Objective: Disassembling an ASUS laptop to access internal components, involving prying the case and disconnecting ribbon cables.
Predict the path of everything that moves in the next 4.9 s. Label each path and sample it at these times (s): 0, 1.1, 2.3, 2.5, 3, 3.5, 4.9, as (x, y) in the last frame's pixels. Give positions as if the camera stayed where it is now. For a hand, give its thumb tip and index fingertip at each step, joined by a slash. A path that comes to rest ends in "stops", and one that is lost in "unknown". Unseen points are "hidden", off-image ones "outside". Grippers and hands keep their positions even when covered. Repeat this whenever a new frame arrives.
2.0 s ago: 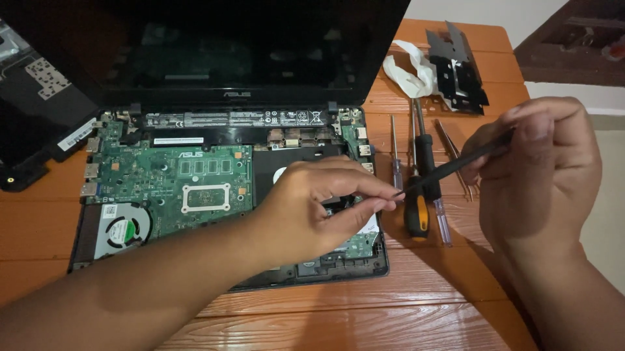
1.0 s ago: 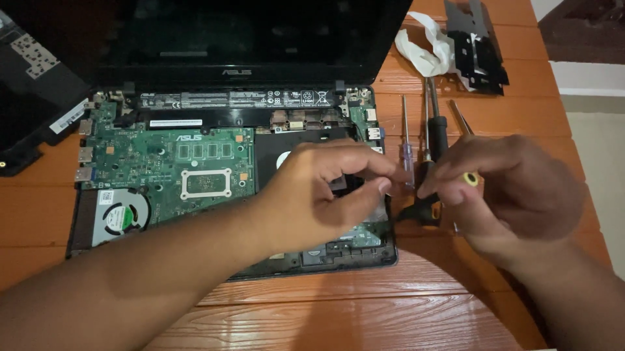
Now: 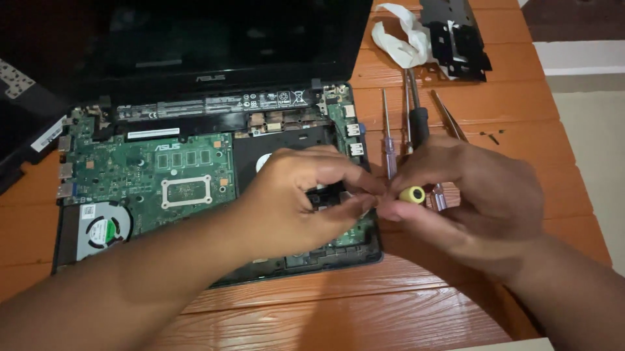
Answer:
black precision screwdriver with yellow cap: (408, 196) (407, 201) (400, 200) (393, 206) (410, 204) (402, 199) (404, 209)
left hand: (375, 203)/(385, 193) (375, 201)/(384, 196) (374, 225)/(383, 218) (388, 227)/(364, 222) (389, 224)/(398, 214) (387, 222)/(382, 206) (389, 228)/(379, 217)
right hand: (381, 206)/(397, 186) (373, 214)/(395, 191) (368, 213)/(391, 194) (376, 220)/(378, 201) (379, 219)/(391, 195) (377, 221)/(395, 189) (377, 212)/(401, 208)

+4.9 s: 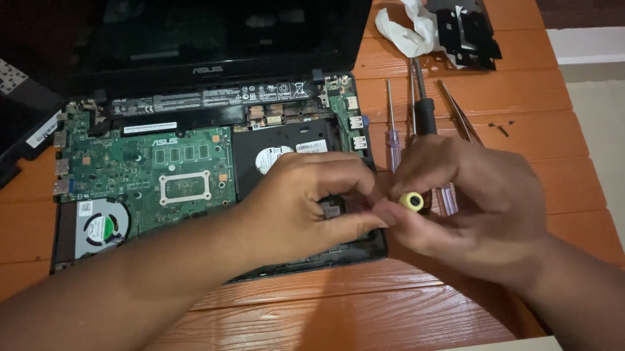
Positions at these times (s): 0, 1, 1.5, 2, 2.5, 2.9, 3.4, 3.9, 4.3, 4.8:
black precision screwdriver with yellow cap: (406, 203) (404, 191) (404, 194) (397, 198) (392, 198) (411, 200) (415, 198) (398, 198) (399, 196) (404, 200)
left hand: (390, 223)/(380, 212) (397, 226)/(377, 208) (388, 217)/(396, 206) (386, 223)/(402, 202) (398, 217)/(370, 209) (401, 222)/(382, 215) (386, 221)/(391, 211) (390, 221)/(381, 209) (385, 218)/(396, 207) (391, 220)/(378, 210)
right hand: (378, 206)/(403, 202) (398, 195)/(408, 191) (395, 198)/(395, 180) (390, 211)/(392, 193) (385, 208)/(385, 184) (386, 213)/(393, 191) (383, 210)/(391, 194) (388, 207)/(409, 189) (396, 197)/(403, 186) (385, 216)/(404, 185)

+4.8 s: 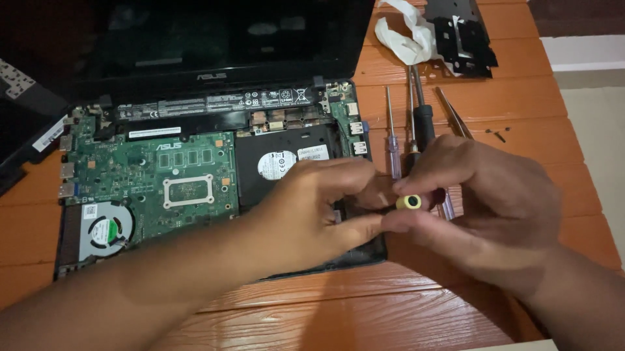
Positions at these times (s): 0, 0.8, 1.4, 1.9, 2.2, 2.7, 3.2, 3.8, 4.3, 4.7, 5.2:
black precision screwdriver with yellow cap: (403, 204) (411, 207) hidden hidden hidden (408, 229) (403, 229) (390, 235) (386, 234) (383, 234) (378, 233)
left hand: (391, 223)/(377, 214) (383, 223)/(388, 217) (341, 336)/(348, 320) (347, 325)/(343, 304) (344, 324)/(343, 306) (343, 326)/(348, 297) (344, 315)/(348, 291) (313, 295)/(316, 285) stops
right hand: (385, 219)/(403, 189) (382, 225)/(385, 202) (386, 233)/(411, 209) (460, 238)/(389, 205) (412, 244)/(426, 225) (457, 249)/(445, 244) (451, 243)/(432, 225) (453, 242)/(411, 217) (429, 245)/(413, 228) (426, 238)/(406, 217) (393, 243)/(396, 204)

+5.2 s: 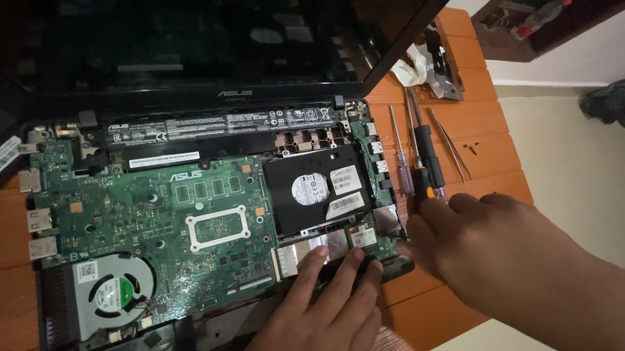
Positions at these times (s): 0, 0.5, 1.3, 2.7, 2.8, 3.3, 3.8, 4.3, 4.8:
right hand: (420, 249)/(418, 215) (446, 236)/(434, 235) (462, 236)/(408, 220) (426, 243)/(422, 225) (427, 244)/(420, 224) (427, 248)/(420, 226) (428, 249)/(425, 229) (450, 242)/(422, 238) (433, 243)/(416, 242)

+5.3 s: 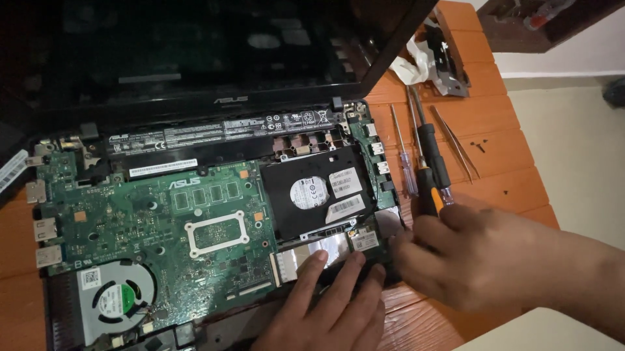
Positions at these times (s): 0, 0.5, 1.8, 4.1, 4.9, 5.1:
black precision screwdriver with yellow cap: hidden hidden (501, 199) (409, 274) (408, 276) (404, 273)
left hand: (384, 323)/(377, 303) (381, 320)/(378, 302) (388, 316)/(375, 300) (400, 286)/(404, 259) (398, 282)/(407, 255) (392, 263)/(395, 243)
right hand: (406, 258)/(402, 239) (383, 261)/(406, 251) (509, 208)/(523, 201) (421, 282)/(425, 305) (422, 280)/(409, 295) (417, 280)/(412, 294)

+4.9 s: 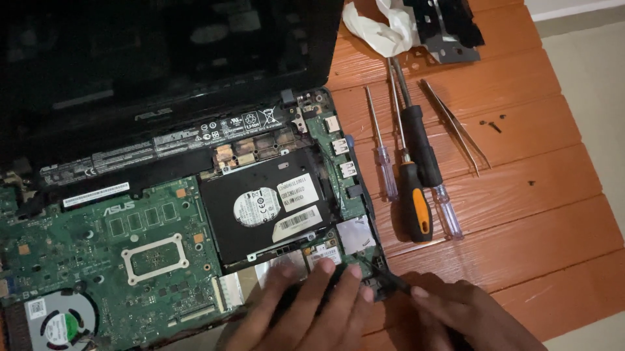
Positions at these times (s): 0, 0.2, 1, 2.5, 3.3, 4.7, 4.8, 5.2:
black precision screwdriver with yellow cap: (404, 286) (398, 284) (422, 298) (457, 311) outside outside (592, 160) (244, 316)
left hand: (352, 316)/(365, 284) (338, 298)/(346, 271) (355, 286)/(354, 271) outside outside unknown
right hand: (419, 292)/(406, 306) (412, 292)/(407, 308) (442, 311)/(425, 302) (417, 336)/(421, 320) outside outside/(568, 158) (615, 238)/(525, 183) (190, 310)/(162, 215)

